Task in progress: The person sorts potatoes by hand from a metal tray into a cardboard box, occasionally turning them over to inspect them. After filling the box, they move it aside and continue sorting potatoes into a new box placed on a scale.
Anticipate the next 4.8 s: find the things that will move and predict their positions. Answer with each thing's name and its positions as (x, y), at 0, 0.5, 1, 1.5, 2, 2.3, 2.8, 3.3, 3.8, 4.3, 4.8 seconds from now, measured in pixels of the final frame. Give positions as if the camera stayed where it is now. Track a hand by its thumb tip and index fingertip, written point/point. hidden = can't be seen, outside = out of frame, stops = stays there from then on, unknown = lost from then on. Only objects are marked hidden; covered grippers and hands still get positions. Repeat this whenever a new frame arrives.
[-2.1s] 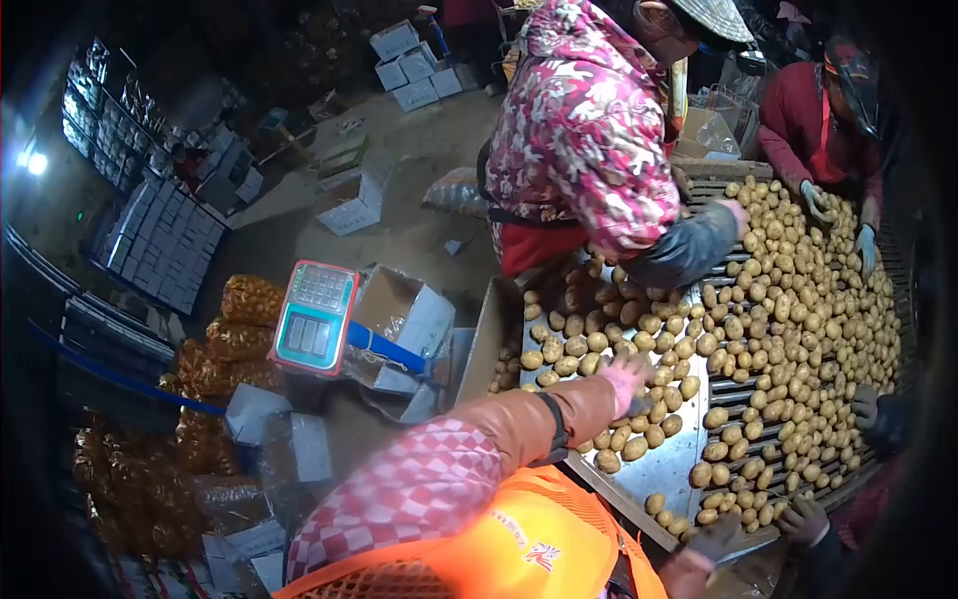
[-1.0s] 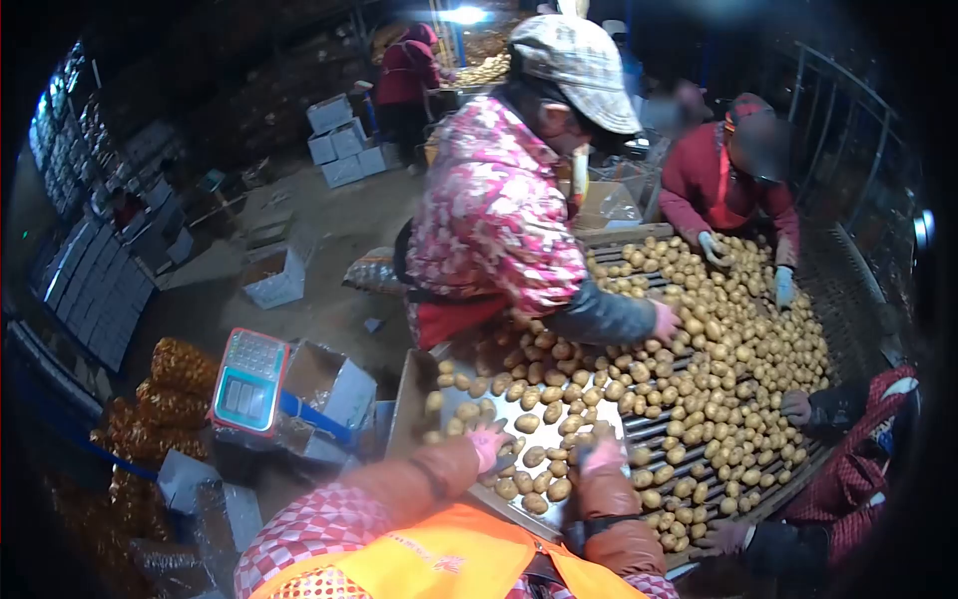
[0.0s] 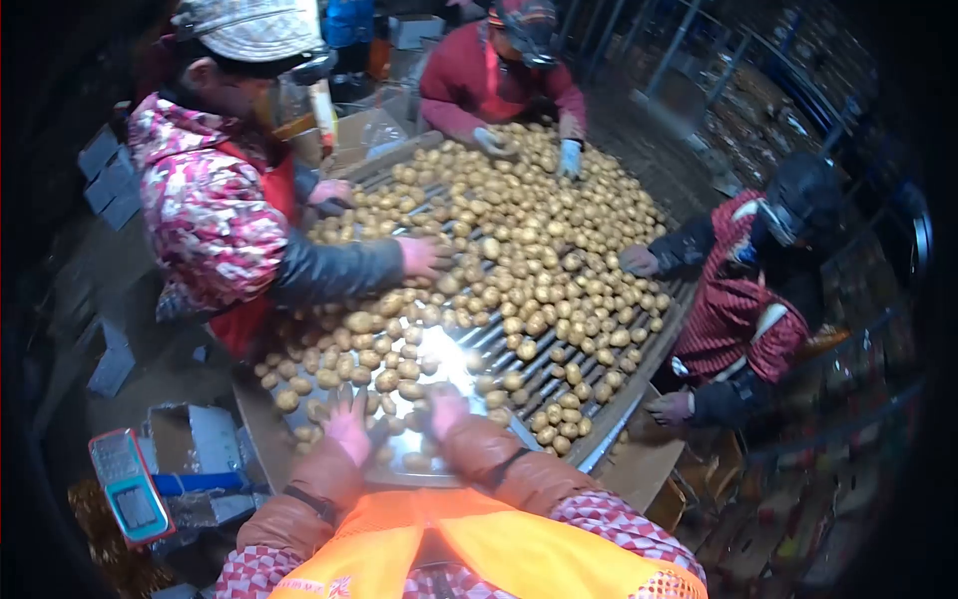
left hand: (386, 428)/(361, 393) (351, 430)/(343, 404) (358, 398)/(351, 380) (396, 413)/(390, 380) (330, 428)/(328, 404) (324, 354)/(321, 334) (353, 391)/(344, 373) (337, 411)/(338, 395) (408, 382)/(399, 373) (409, 407)/(417, 390) (388, 349)/(375, 337)
right hand: (422, 415)/(425, 390) (522, 378)/(533, 370) (428, 448)/(417, 424) (453, 400)/(448, 387) (408, 376)/(407, 347) (397, 445)/(386, 428) (458, 415)/(454, 400) (435, 438)/(434, 405) (460, 419)/(453, 409) (517, 429)/(502, 417) (505, 428)/(496, 411)

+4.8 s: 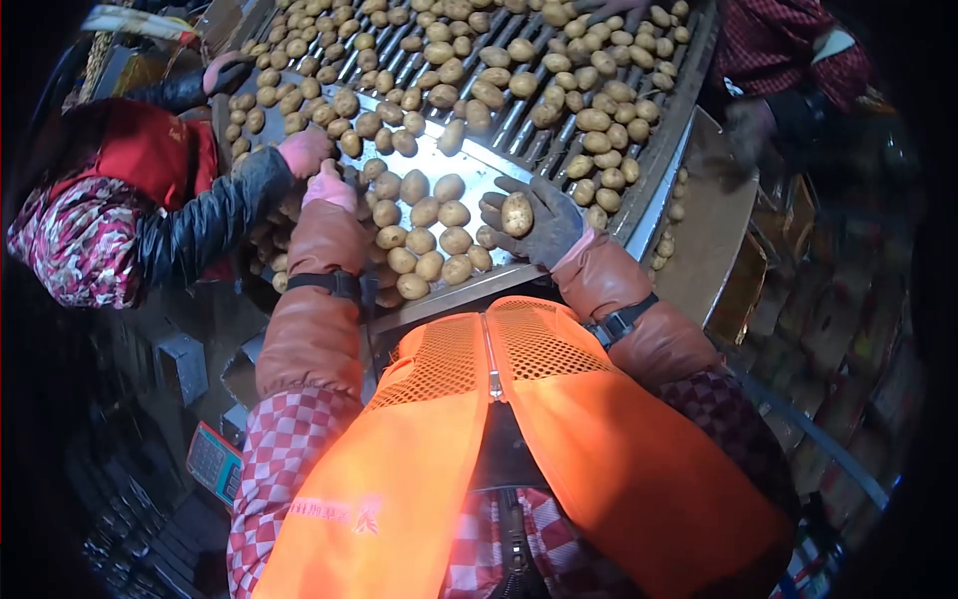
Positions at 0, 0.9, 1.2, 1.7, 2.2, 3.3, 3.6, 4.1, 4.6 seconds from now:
yellow potato: (516, 214) (678, 253) (701, 291) (722, 257) hidden hidden hidden hidden hidden
yellow potato: hidden hidden hidden hidden hidden (387, 219) (427, 220) (433, 223) hidden
left hand: (350, 172)/(333, 167) (446, 213)/(442, 195) (429, 242)/(427, 217) (430, 256)/(429, 229) (425, 263)/(416, 236) (328, 194)/(327, 181) (316, 148)/(298, 144) (394, 168)/(384, 155) (360, 234)/(335, 208)
right hand: (513, 208)/(498, 187) (702, 231)/(680, 218) (719, 270)/(707, 262) (721, 235)/(709, 228) (731, 187)/(708, 172) (396, 212)/(387, 217) (423, 240)/(410, 210) (403, 178)/(394, 188) (646, 138)/(647, 136)

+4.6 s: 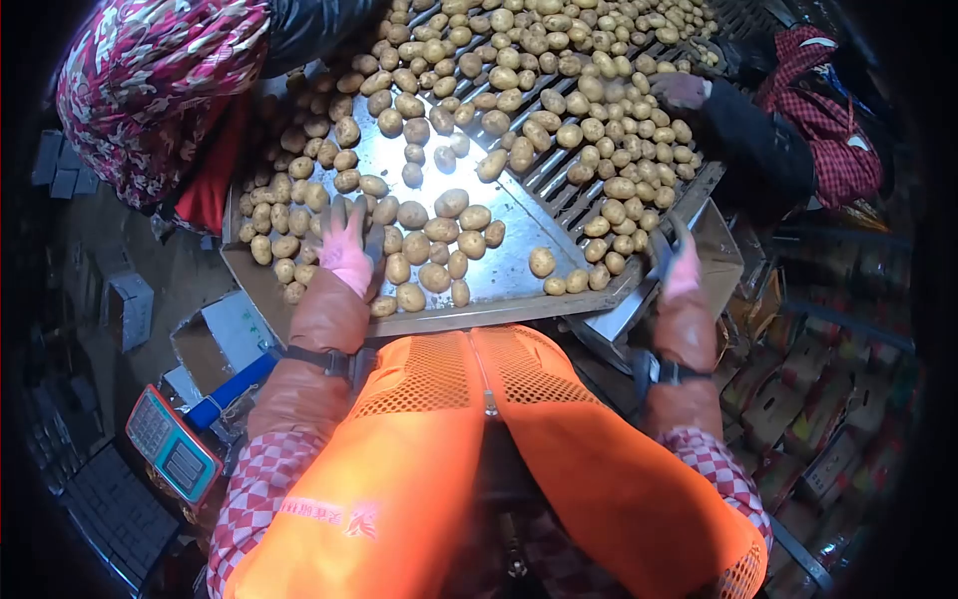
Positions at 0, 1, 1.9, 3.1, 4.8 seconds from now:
yellow potato: hidden hidden (547, 161) (649, 324) hidden
left hand: (379, 233)/(362, 200) (401, 273)/(372, 228) (377, 267)/(352, 232) (468, 236)/(473, 198) (397, 294)/(367, 252)
right hand: (670, 221)/(667, 216) (507, 229)/(500, 217) (533, 124)/(526, 128) (666, 289)/(647, 281) (516, 258)/(514, 266)

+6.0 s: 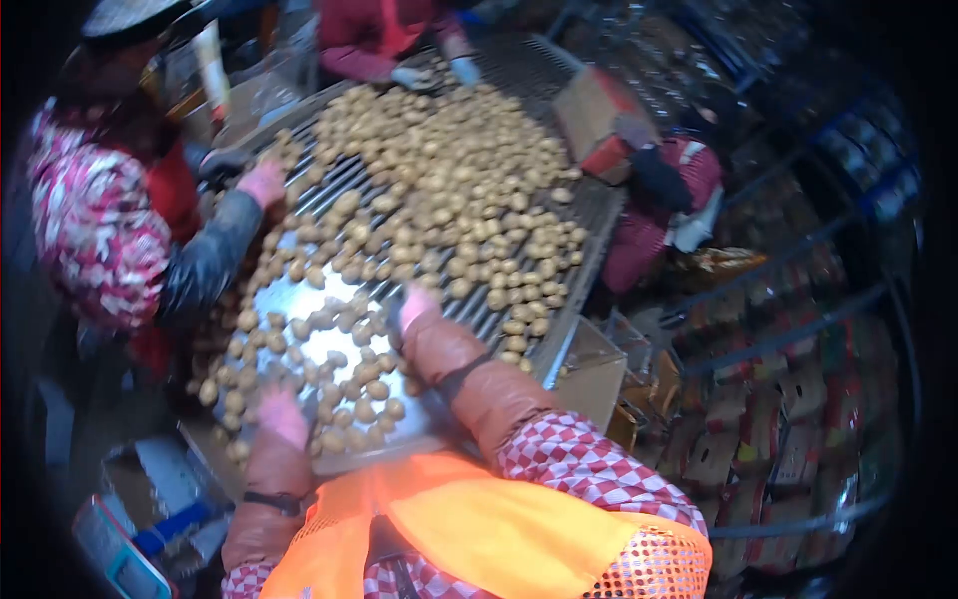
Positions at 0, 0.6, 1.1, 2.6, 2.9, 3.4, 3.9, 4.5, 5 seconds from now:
yellow potato: hidden hidden hidden hidden hidden hidden hidden (372, 379) (553, 444)
left hand: (307, 402)/(293, 378) (256, 409)/(238, 389) (306, 378)/(297, 355) (305, 417)/(297, 397) (253, 390)/(238, 375) (296, 349)/(296, 319) (233, 334)/(232, 335) (353, 351)/(350, 341) (325, 381)/(317, 346)
right hand: (402, 296)/(400, 286) (412, 372)/(408, 342) (383, 429)/(372, 401) (421, 390)/(423, 360) (380, 414)/(386, 388) (394, 410)/(388, 391) (371, 380)/(364, 376) (365, 399)/(357, 352) (556, 426)/(545, 427)

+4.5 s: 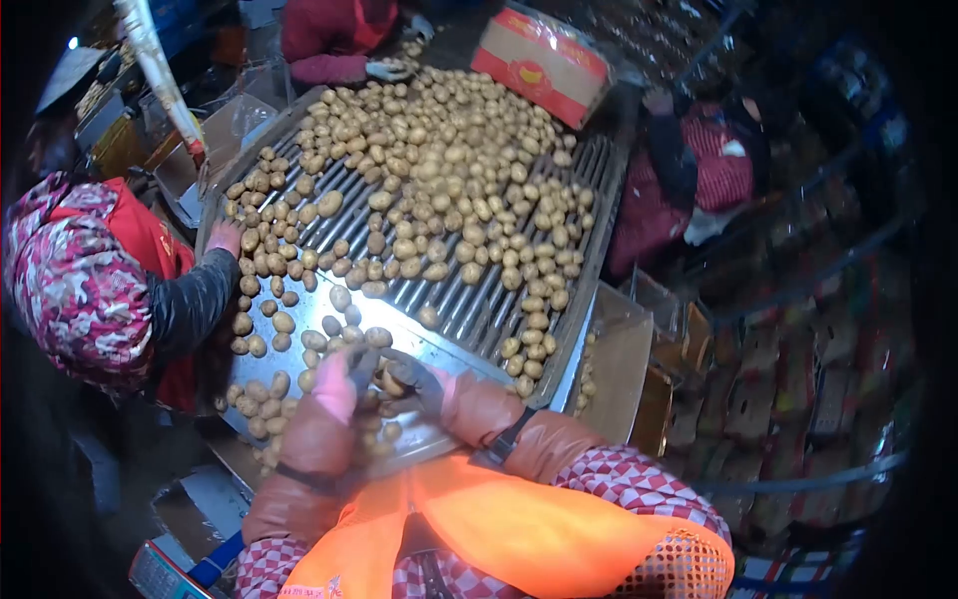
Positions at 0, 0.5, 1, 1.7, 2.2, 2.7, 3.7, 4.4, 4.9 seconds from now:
yellow potato: (392, 382) (587, 418) (571, 372) (560, 354) (666, 392) hidden hidden hidden hidden
left hand: (369, 357)/(364, 347) (348, 389)/(335, 356) (387, 401)/(375, 371) (392, 415)/(377, 382) (385, 412)/(373, 387) (331, 421)/(306, 404) (331, 390)/(318, 366) (339, 435)/(321, 409) (288, 342)/(265, 320)
right hand: (387, 404)/(374, 357) (588, 400)/(577, 401) (586, 362)/(569, 351) (550, 368)/(567, 323) (640, 379)/(636, 377) (431, 319)/(423, 307) (401, 394)/(387, 384) (357, 351)/(343, 333) (484, 365)/(476, 354)

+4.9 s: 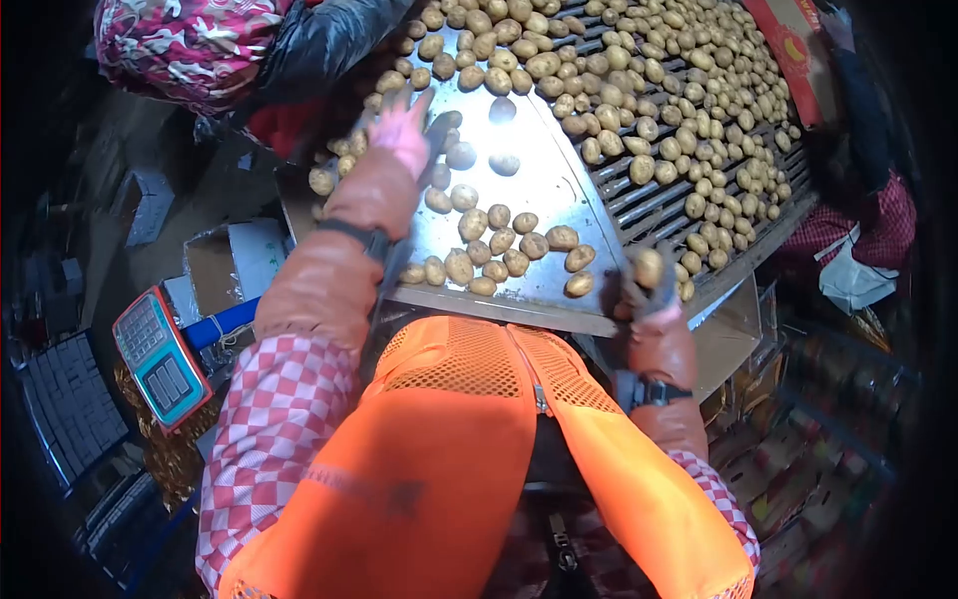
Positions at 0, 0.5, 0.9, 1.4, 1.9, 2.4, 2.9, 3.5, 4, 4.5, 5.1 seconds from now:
open cardboard box of potatoes: (299, 207) (299, 207) (299, 207) (299, 207) (336, 252) (333, 253) (309, 250) stops
left hand: (445, 124)/(430, 89) (452, 239)/(451, 204) (442, 271)/(431, 234) (395, 208)/(396, 173) (314, 295)/(314, 293) (339, 327)/(340, 326) (339, 254)/(317, 239) (424, 197)/(412, 176) (433, 207)/(427, 194) (439, 118)/(449, 110) (353, 195)/(354, 178)
right hand: (630, 269)/(628, 253) (678, 330)/(676, 317) (554, 263)/(565, 257) (513, 243)/(519, 216) (565, 274)/(567, 257) (575, 275)/(579, 257) (572, 265)/(571, 251) (573, 259)/(563, 256) stops

